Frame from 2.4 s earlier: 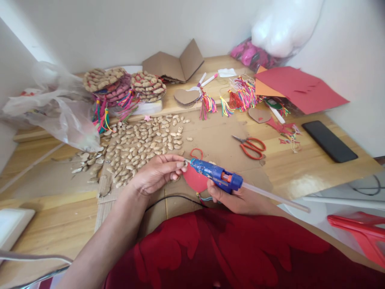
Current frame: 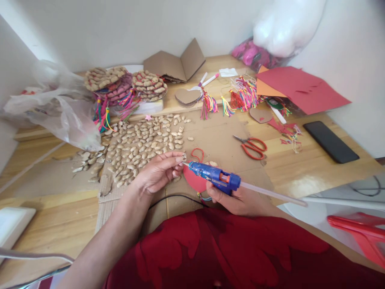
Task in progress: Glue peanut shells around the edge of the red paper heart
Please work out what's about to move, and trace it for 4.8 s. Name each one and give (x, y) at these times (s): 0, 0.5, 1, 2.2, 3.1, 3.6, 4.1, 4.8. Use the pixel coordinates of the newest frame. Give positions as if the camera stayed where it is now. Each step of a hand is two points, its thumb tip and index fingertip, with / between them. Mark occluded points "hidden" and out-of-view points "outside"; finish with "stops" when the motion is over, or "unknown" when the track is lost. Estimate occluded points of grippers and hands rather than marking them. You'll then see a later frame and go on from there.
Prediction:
blue hot glue gun: (216, 175) (216, 176) (216, 175) (217, 176) (217, 175) (218, 175) (221, 163) (224, 150)
peanut shell: (183, 158) (184, 158) (183, 157) (183, 157) (183, 157) (183, 157) (180, 154) (193, 162)
left hand: (185, 159)/(179, 163) (185, 159)/(178, 163) (183, 160)/(177, 163) (184, 160)/(178, 163) (184, 162)/(178, 162) (185, 160)/(177, 164) (182, 156)/(175, 161) (186, 163)/(190, 163)

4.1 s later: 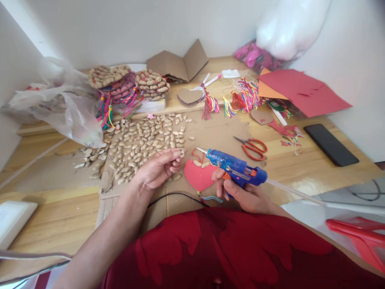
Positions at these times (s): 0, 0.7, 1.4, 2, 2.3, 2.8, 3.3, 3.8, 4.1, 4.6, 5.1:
blue hot glue gun: (221, 163) (225, 150) (212, 148) stops
peanut shell: (181, 153) (194, 161) (193, 161) (192, 161) (193, 162) (193, 162) (190, 161) stops
left hand: (183, 155)/(177, 159) (187, 162)/(191, 162) (188, 161)/(190, 164) (187, 161)/(188, 163) (187, 161)/(187, 163) (187, 160)/(187, 163) (184, 163)/(190, 163) (184, 159)/(190, 159) (185, 159)/(189, 162) (185, 158)/(189, 161) (185, 157)/(187, 157)

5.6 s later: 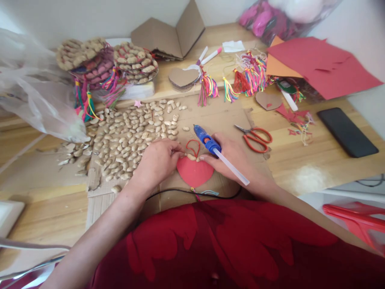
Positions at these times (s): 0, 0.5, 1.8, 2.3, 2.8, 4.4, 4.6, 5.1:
blue hot glue gun: (208, 140) (207, 140) (243, 133) (258, 146) hidden (250, 155) stops
left hand: (180, 152)/(183, 155) (181, 153)/(185, 155) (118, 181)/(124, 178) (107, 189)/(114, 180) (104, 193)/(112, 189) (114, 189)/(115, 189) (100, 186)/(106, 184) (102, 180)/(108, 179)
right hand: (201, 157)/(208, 147) (202, 156)/(208, 148) (225, 144)/(229, 145) (233, 156)/(240, 154) unknown

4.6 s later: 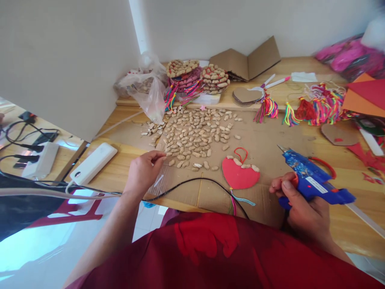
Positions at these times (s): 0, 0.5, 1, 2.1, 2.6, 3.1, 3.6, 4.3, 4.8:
left hand: (164, 158)/(165, 158) (166, 154)/(167, 155) (176, 154)/(182, 155) (191, 152)/(193, 155) (192, 150)/(190, 157) (194, 149)/(196, 155) (201, 158)/(202, 159) (204, 150)/(205, 152) (197, 149)/(200, 149)
right hand: (279, 180)/(282, 182) (278, 179)/(282, 181) (278, 178)/(280, 181) (287, 176)/(284, 181) (285, 176)/(284, 179) stops

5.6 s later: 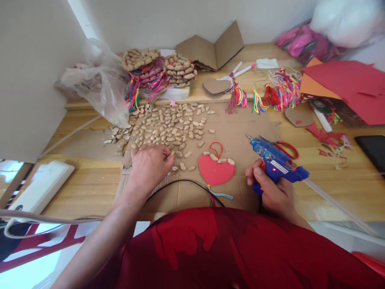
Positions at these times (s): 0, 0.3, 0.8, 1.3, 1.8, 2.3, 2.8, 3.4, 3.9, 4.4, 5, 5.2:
peanut shell: (171, 154) (179, 155) (200, 158) (200, 157) (194, 155) (185, 152) hidden hidden hidden hidden hidden hidden
peanut shell: hidden hidden hidden hidden hidden hidden hidden hidden hidden (176, 155) (197, 159) (200, 157)
left hand: (170, 156)/(168, 157) (176, 157)/(175, 157) (199, 159)/(194, 160) (200, 158)/(195, 160) (193, 157)/(190, 157) (181, 154)/(180, 156) (161, 156)/(168, 154) (174, 159)/(180, 158) (163, 154)/(167, 155) (171, 161)/(174, 160) (196, 161)/(194, 161) (202, 159)/(200, 158)

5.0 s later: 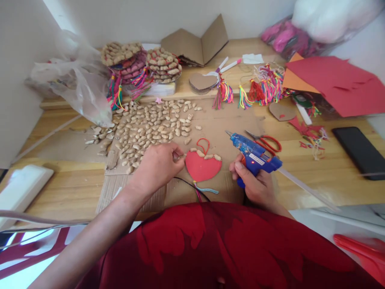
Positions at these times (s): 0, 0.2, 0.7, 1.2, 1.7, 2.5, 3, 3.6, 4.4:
blue hot glue gun: (253, 154) (253, 154) (253, 154) (253, 154) (252, 154) (236, 171) (225, 180) (230, 180) (229, 179)
peanut shell: (183, 156) (187, 154) (188, 154) (188, 153) (182, 152) (177, 158) (177, 164) (179, 167) (180, 166)
left hand: (183, 158)/(181, 158) (189, 156)/(187, 155) (185, 152)/(185, 155) (190, 155)/(186, 154) (183, 156)/(180, 155) (177, 163)/(178, 161) (173, 167)/(177, 164) (179, 171)/(183, 166) (180, 171)/(185, 166)
right hand: (235, 161)/(236, 164) (236, 162)/(235, 164) (235, 161)/(236, 165) (235, 161)/(235, 165) (235, 161)/(235, 165) (223, 184)/(220, 190) (213, 196)/(207, 199) (217, 197)/(212, 200) (218, 196)/(209, 198)

